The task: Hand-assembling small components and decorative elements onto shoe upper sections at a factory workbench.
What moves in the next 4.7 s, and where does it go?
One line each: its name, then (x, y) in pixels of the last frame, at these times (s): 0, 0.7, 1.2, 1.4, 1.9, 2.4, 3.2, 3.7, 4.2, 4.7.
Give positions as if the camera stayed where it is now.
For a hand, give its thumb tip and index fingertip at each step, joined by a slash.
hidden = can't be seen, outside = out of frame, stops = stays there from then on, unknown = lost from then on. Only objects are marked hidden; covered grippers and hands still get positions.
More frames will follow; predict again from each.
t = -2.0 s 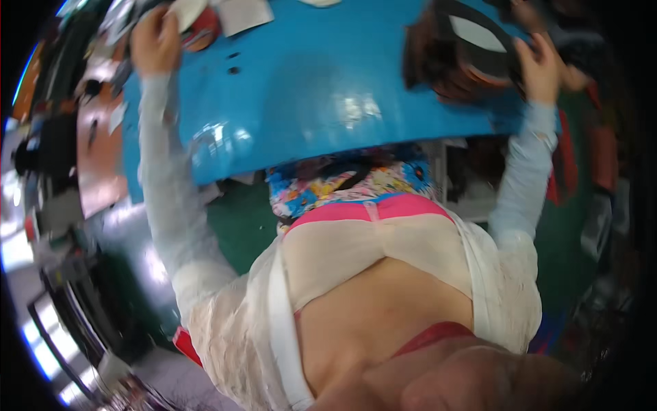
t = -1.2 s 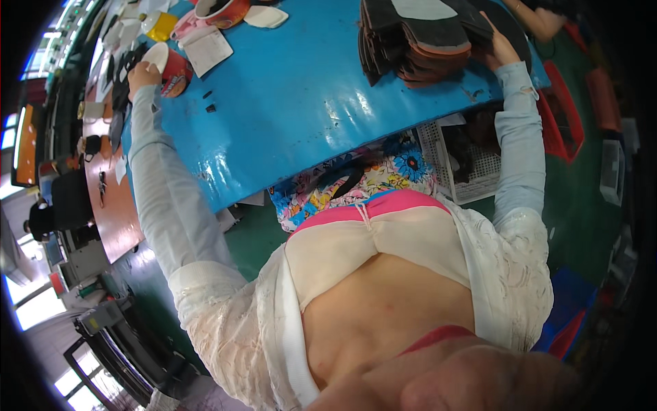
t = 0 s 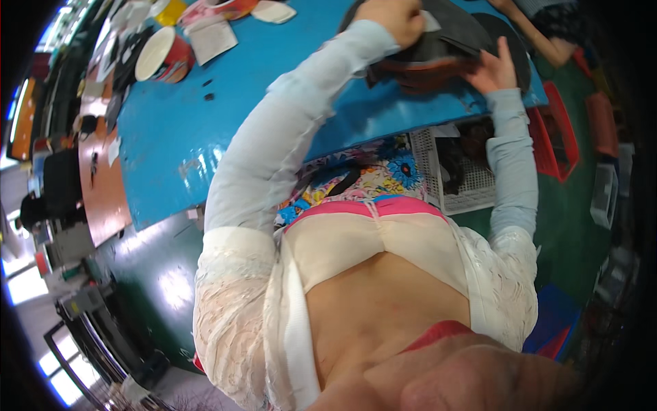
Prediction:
stack of brown and grey shoe uppers with white patch: (431, 43) (284, 45) (270, 85) (259, 95) (268, 96) (252, 114) (276, 91) (292, 84) (285, 103) (287, 102)
left hand: (417, 15)/(408, 15) (237, 53)/(260, 23) (243, 120)/(262, 108) (212, 139)/(210, 130) (260, 133)/(249, 128) (228, 97)/(196, 82) (247, 59)/(214, 36) (292, 130)/(260, 63) (284, 151)/(264, 92) (298, 87)/(283, 74)
right hand: (493, 36)/(459, 38) (316, 63)/outside (286, 114)/(271, 68) (288, 124)/(281, 92) (287, 134)/(258, 101) outside (321, 13)/outside (261, 44)/(272, 38) (270, 67)/(282, 37) (290, 52)/(284, 48)

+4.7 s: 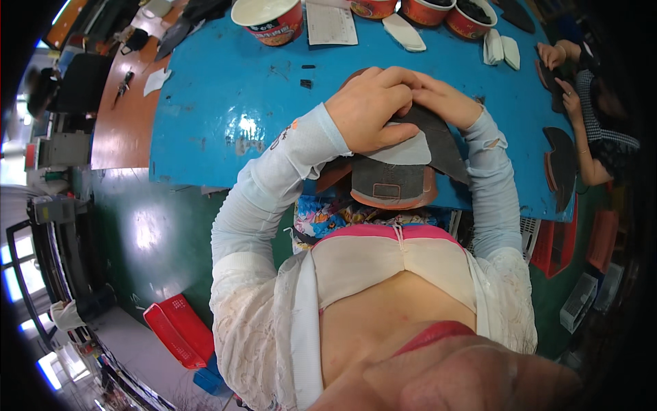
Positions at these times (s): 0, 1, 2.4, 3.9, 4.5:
red paper noodle bowl: (269, 17) (243, 14) (235, 21) (235, 21) (278, 13)
white rubber band: hidden hidden (289, 24) (419, 52) (421, 59)
left hand: (407, 131)/(400, 111) (245, 21)/outside (277, 26)/(282, 18) (268, 55)/(265, 69) (248, 4)/(250, 20)
right hand: (407, 90)/(392, 76) (413, 70)/(413, 69) (415, 71)/(414, 71) (433, 55)/(429, 50) (432, 57)/(427, 54)

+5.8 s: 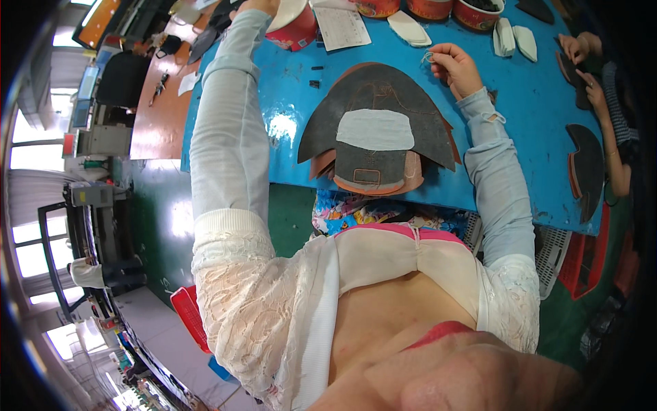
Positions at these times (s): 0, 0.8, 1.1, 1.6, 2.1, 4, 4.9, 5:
white rubber band: (427, 59) (401, 113) (420, 134) (446, 116) (389, 142) (403, 144) (423, 166) (444, 168)
left hand: outside/(260, 4) (423, 159)/(411, 71) (371, 133)/(372, 92) (330, 122)/(333, 104) (373, 139)/(383, 105) (362, 144)/(384, 127) (369, 144)/(398, 139) (360, 107)/(397, 103)
right hand: (433, 53)/(429, 50) (438, 136)/(421, 125) (428, 147)/(418, 119) (464, 140)/(459, 111) (426, 141)/(420, 127) (408, 152)/(399, 146) (476, 165)/(487, 167) (482, 190)/(505, 153)

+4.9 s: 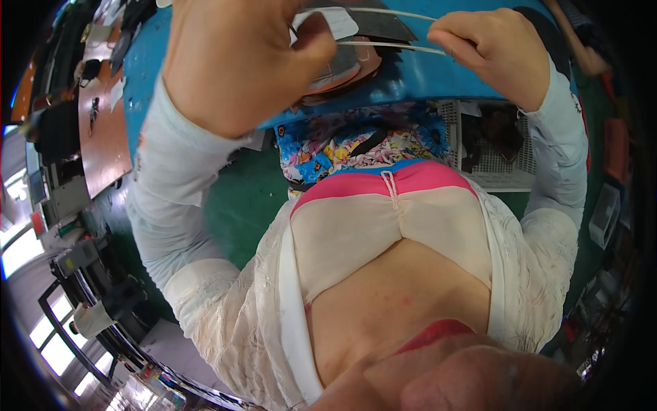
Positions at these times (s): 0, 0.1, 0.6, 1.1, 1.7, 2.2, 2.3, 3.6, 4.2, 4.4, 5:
stack of brown and grey shoe uppers with white patch: (339, 41) (339, 41) (331, 38) (330, 44) (372, 105) (367, 84) (370, 81) (352, 97) (342, 121) (348, 118) (369, 103)
white rubber band: (380, 43) (404, 46) (341, 26) (342, 28) (360, 89) (361, 62) (364, 63) (367, 94) (334, 98) (332, 107) (340, 97)
left hand: (309, 27)/(339, 6) outside outside (274, 8)/outside (330, 37)/(343, 27) (314, 28)/(322, 21) (319, 28)/(326, 22) (327, 30)/(329, 9) (301, 31)/(299, 33) (328, 17)/(329, 17) (294, 59)/(310, 52)
right hand: (438, 38)/(450, 39) (452, 69)/(462, 31) (396, 50)/(393, 9) (397, 45)/(386, 24) (416, 116)/(425, 91) (422, 77)/(418, 48) (422, 71)/(418, 44) (402, 94)/(390, 9) (398, 121)/(386, 32) (398, 130)/(378, 45) (402, 93)/(396, 18)

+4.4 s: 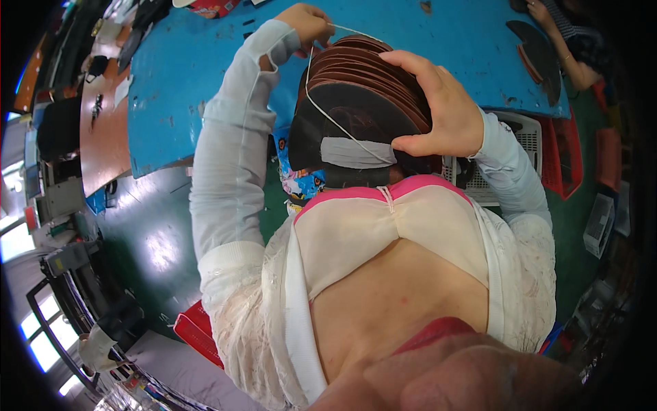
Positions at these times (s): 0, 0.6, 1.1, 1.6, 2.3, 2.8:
stack of brown and grey shoe uppers with white patch: (361, 115) (365, 115) (450, 103) (500, 201) (457, 181) (482, 175)
white rubber band: (334, 121) (342, 110) hidden hidden hidden hidden
left hand: (333, 32)/(333, 32) (299, 72)/(314, 65) outside (492, 78)/(499, 48) (508, 110)/(531, 88) (508, 106)/(530, 84)
right hand: (401, 139)/(383, 56) (404, 104)/(398, 33) (520, 84)/(515, 52) (514, 222)/(502, 210) (471, 185)/(468, 199) (490, 171)/(490, 194)

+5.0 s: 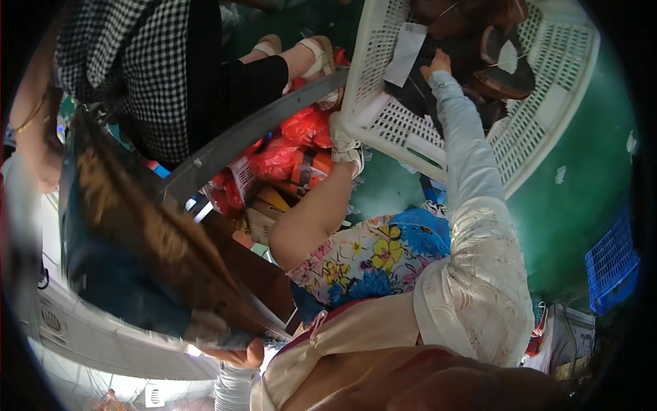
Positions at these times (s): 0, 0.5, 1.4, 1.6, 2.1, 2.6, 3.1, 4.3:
bundle of black shoe uppers: (426, 87) (418, 76) (426, 105) (485, 147) (513, 390) outside (267, 346) (263, 365)
white rubber band: hidden (417, 91) (410, 81) (478, 52) (612, 217) (255, 410) (264, 329) (259, 364)
left hand: (253, 317)/(187, 296) (239, 299)/(177, 281) (270, 319)/(202, 301) (276, 302)/(206, 294) (291, 342)/(259, 347) (325, 387)/(311, 383) (277, 337)/(257, 332) (320, 406)/(319, 403)
right hand: (422, 67)/(435, 49) (422, 79)/(429, 54) (428, 96)/(440, 70) (499, 68)/(504, 72) (631, 226)/(624, 207) outside (231, 314)/(238, 295) outside

